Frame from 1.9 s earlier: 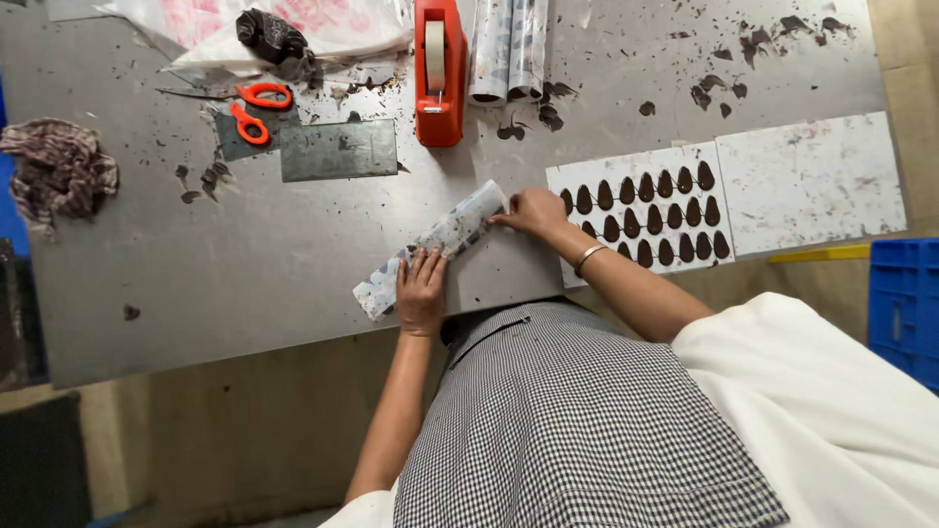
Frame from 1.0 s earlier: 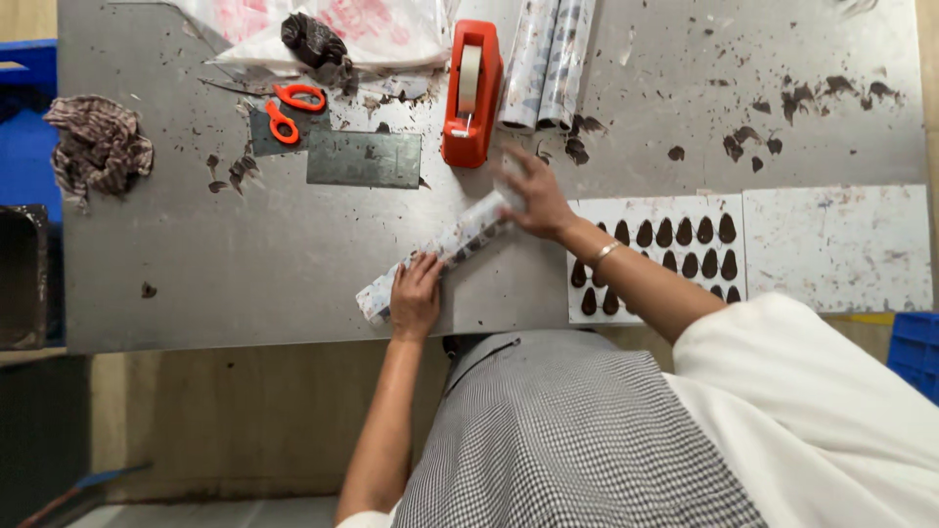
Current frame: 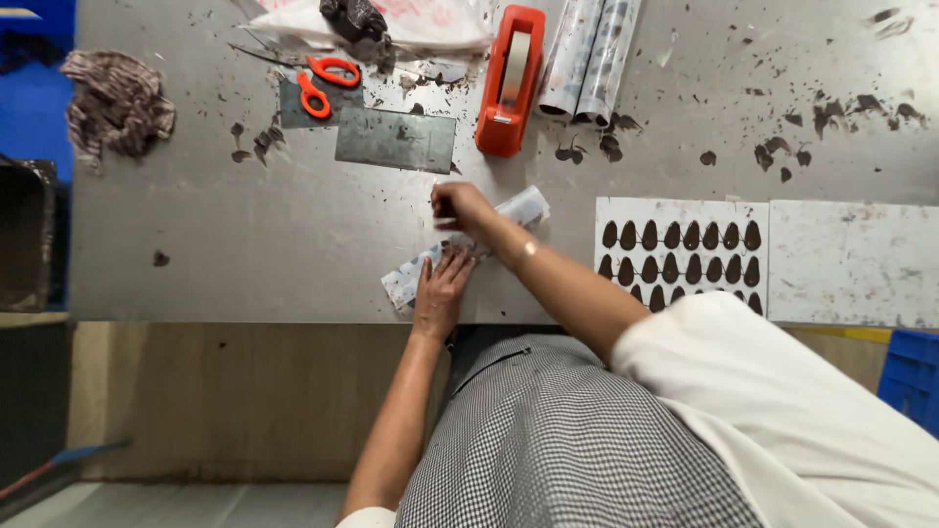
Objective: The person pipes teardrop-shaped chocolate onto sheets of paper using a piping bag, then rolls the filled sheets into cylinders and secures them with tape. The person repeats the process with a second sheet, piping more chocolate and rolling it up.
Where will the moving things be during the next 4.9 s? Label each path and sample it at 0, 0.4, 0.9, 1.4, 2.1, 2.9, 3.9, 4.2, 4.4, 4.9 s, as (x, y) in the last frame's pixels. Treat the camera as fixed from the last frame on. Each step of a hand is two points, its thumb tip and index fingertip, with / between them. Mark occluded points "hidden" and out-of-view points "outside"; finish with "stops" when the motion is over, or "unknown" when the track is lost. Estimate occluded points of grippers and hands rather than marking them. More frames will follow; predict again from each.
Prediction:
rolled sheet of chocolate teardrops: (467, 249) (469, 245) (464, 241) (446, 253) (461, 245) (480, 230) (459, 237) (458, 253) (475, 262) (432, 258)
left hand: (455, 284)/(471, 260) (462, 276)/(470, 254) (456, 268)/(467, 248) (392, 288)/(393, 287) (409, 294)/(404, 289) (430, 289)/(425, 290) (472, 283)/(439, 216) (457, 282)/(440, 231) (469, 286)/(460, 236) (451, 280)/(433, 253)
right hand: (433, 177)/(434, 192) (479, 239)/(493, 257) (490, 248)/(471, 238) (485, 186)/(484, 157) (460, 139)/(454, 147) (466, 256)/(477, 284) (442, 281)/(446, 212) (458, 298)/(450, 222) (457, 293)/(444, 236) (439, 287)/(433, 232)

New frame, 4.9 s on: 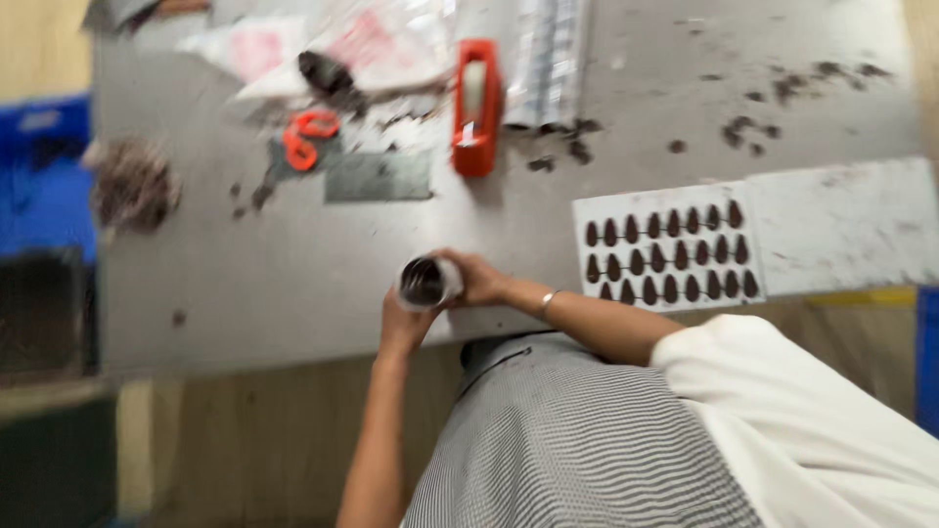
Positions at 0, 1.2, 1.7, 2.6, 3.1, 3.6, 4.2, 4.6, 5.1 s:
rolled sheet of chocolate teardrops: (427, 282) (587, 49) stops
rectangular metal scraper: (377, 176) (377, 176) (377, 176) (377, 176) (379, 176) (371, 231) (439, 270) (439, 269) (432, 263)
brown-stained paper sheet: hidden outside outside outside outside outside (404, 5) (409, 11) (398, 2)
left hand: (449, 301)/(428, 277) (435, 327)/(429, 285) (508, 274)/(516, 236) (205, 463)/(198, 467) (261, 315)/(253, 307) (270, 132)/(263, 132) outside (367, 9)/outside outside
right hand: (439, 308)/(425, 257) (613, 80)/(633, 49) (828, 439)/(844, 422) (640, 288)/(621, 270) (421, 199)/(386, 176) (438, 248)/(414, 236) (482, 301)/(469, 284) (472, 318)/(464, 292) (477, 312)/(456, 284)

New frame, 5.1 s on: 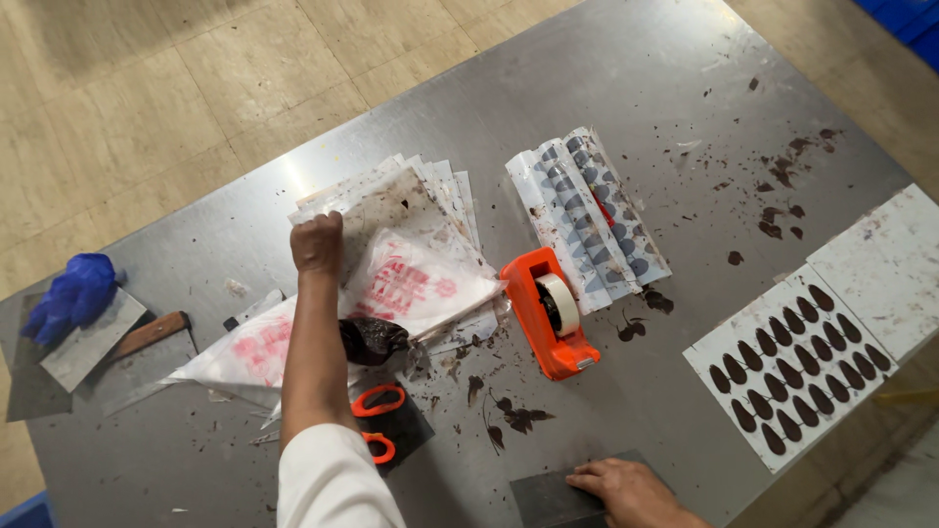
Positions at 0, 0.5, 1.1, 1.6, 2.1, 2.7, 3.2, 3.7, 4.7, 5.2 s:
rectangular metal scraper: (572, 491) (571, 491) (595, 478) (577, 481) (575, 477) (563, 422) (736, 509) outside (709, 468) outside
brown-stained paper sheet: (379, 217) (370, 211) (382, 215) (377, 227) (159, 173) outside outside outside (555, 454) (564, 440)
left hand: (329, 218)/(333, 224) (356, 213)/(355, 193) (337, 213)/(342, 216) (284, 194)/(287, 209) (90, 256)/(100, 239) outside outside outside outside/(552, 501) (561, 509)/(525, 469)
right hand: (616, 502)/(571, 477) (613, 492)/(573, 474) (572, 490)/(556, 479) (572, 489)/(561, 478) (570, 454)/(548, 444) (535, 397)/(532, 400) (696, 481)/(669, 482) outside (674, 437)/(662, 425) outside

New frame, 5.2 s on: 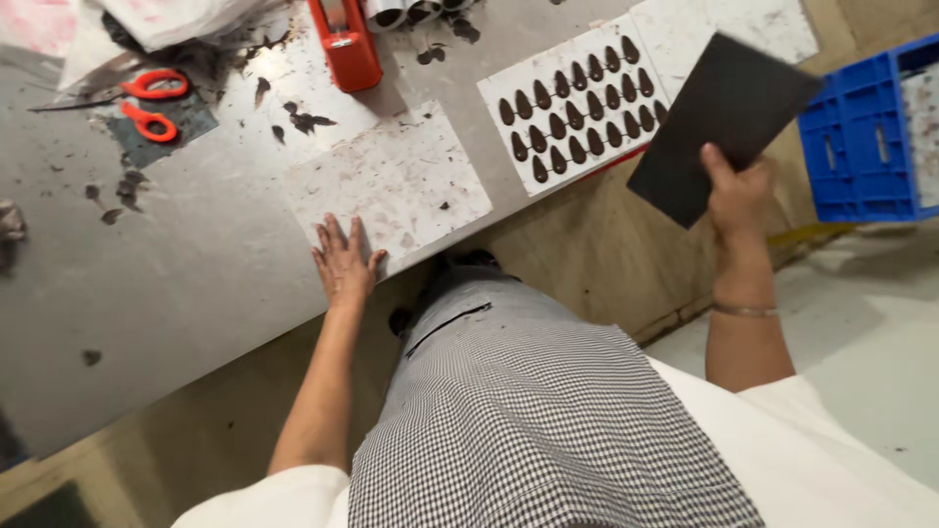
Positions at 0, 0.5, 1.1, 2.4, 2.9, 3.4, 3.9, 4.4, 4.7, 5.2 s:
rectangular metal scraper: (722, 129) (644, 162) (447, 199) (433, 201) (448, 166) (457, 171) (458, 170) (458, 177) (471, 187) (505, 208)
brown-stained paper sheet: (389, 188) (401, 222) (269, 202) (333, 215) (361, 200) (370, 196) (363, 198) (328, 202) outside (5, 56)
left hand: (385, 251)/(354, 212) (377, 282)/(383, 258) (329, 243)/(311, 227) (325, 262)/(315, 256) (343, 247)/(304, 202) (364, 273)/(330, 234) (366, 257)/(368, 241) (277, 244)/(281, 228) outside (104, 119)/(98, 102)
right hand: (705, 146)/(708, 134) (635, 177)/(635, 181) (449, 184)/(435, 193) (424, 195)/(424, 194) (437, 165)/(438, 157) (448, 164)/(450, 159) (444, 158)/(439, 167) (452, 163)/(445, 171) (469, 174)/(469, 174) (505, 196)/(505, 197)

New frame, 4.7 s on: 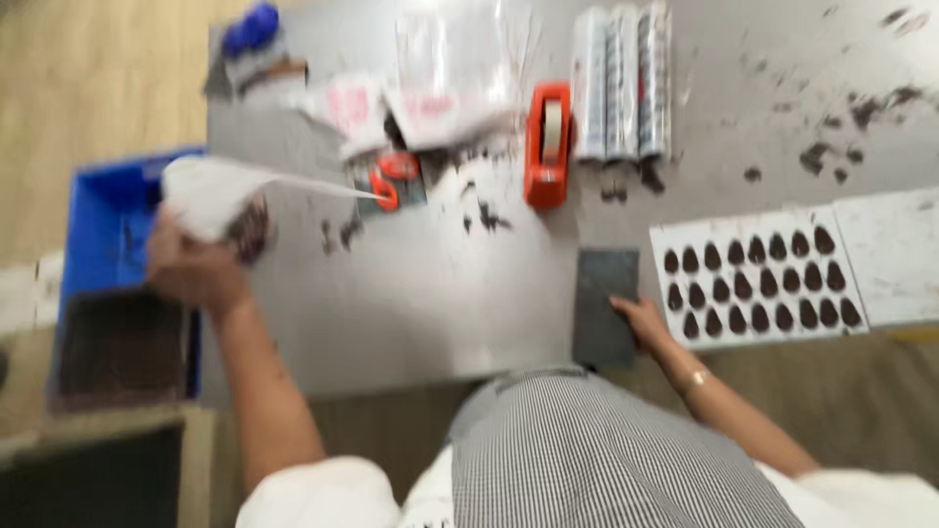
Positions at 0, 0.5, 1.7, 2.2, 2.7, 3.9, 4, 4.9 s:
rectangular metal scraper: (606, 307) (631, 335) (629, 336) (623, 315) (595, 298) (607, 402) (610, 399) (577, 361)
brown-stained paper sheet: (235, 191) (319, 125) (316, 140) stops
dark-speckled paper sheet with pink smudge: (455, 51) (455, 51) (451, 37) outside (325, 224) (548, 290) stops
left hand: (178, 219)/(178, 209) (348, 170)/(349, 159) (422, 41)/(419, 41) (274, 20)/(271, 5) (306, 227)/(309, 215) (492, 342)/(473, 294) (493, 341)/(474, 294) (497, 355)/(479, 300)
right hand: (608, 295)/(607, 293) (637, 326)/(636, 326) (635, 328)/(638, 328) (627, 302)/(636, 314) (611, 302)/(611, 268) (625, 416)/(624, 402) (628, 423)/(625, 408) (572, 379)/(560, 347)

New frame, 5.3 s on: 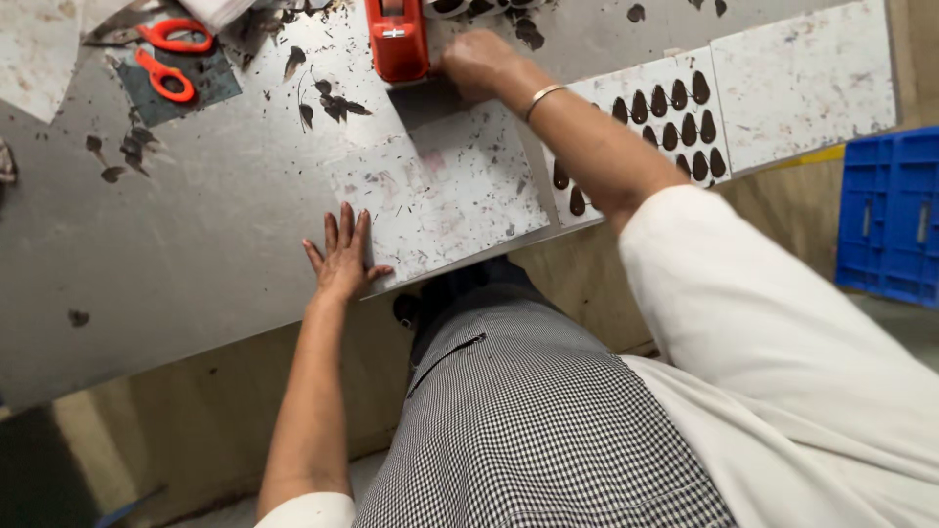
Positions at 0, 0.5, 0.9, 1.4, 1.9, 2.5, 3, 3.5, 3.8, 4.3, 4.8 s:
rectangular metal scraper: (437, 94) (444, 243) (313, 124) (464, 95) (513, 227) (268, 198) (273, 192) stops
empty piping bag with pink print: (217, 9) (217, 9) (217, 9) (217, 9) (217, 9) (217, 9) (217, 9) outside outside stops
chocolate-filled piping bag: hidden hidden hidden hidden hidden outside outside outside outside outside (146, 2)
left hand: (393, 275)/(364, 211) (388, 225)/(370, 187) (445, 291)/(418, 251) (425, 318)/(405, 261) (423, 300)/(417, 255) (339, 436)/(326, 430) (217, 257)/(203, 244) outside (236, 4)/outside (253, 1)/outside (298, 52)/(283, 54)
right hand: (460, 79)/(454, 84) (450, 259)/(423, 254) (309, 125)/(302, 123) (459, 84)/(457, 91) (520, 247)/(494, 250) (240, 202)/(240, 197) (330, 244)/(308, 235) (373, 220)/(361, 206) (370, 232)/(357, 220) (263, 29)/outside (230, 29)/(214, 6)

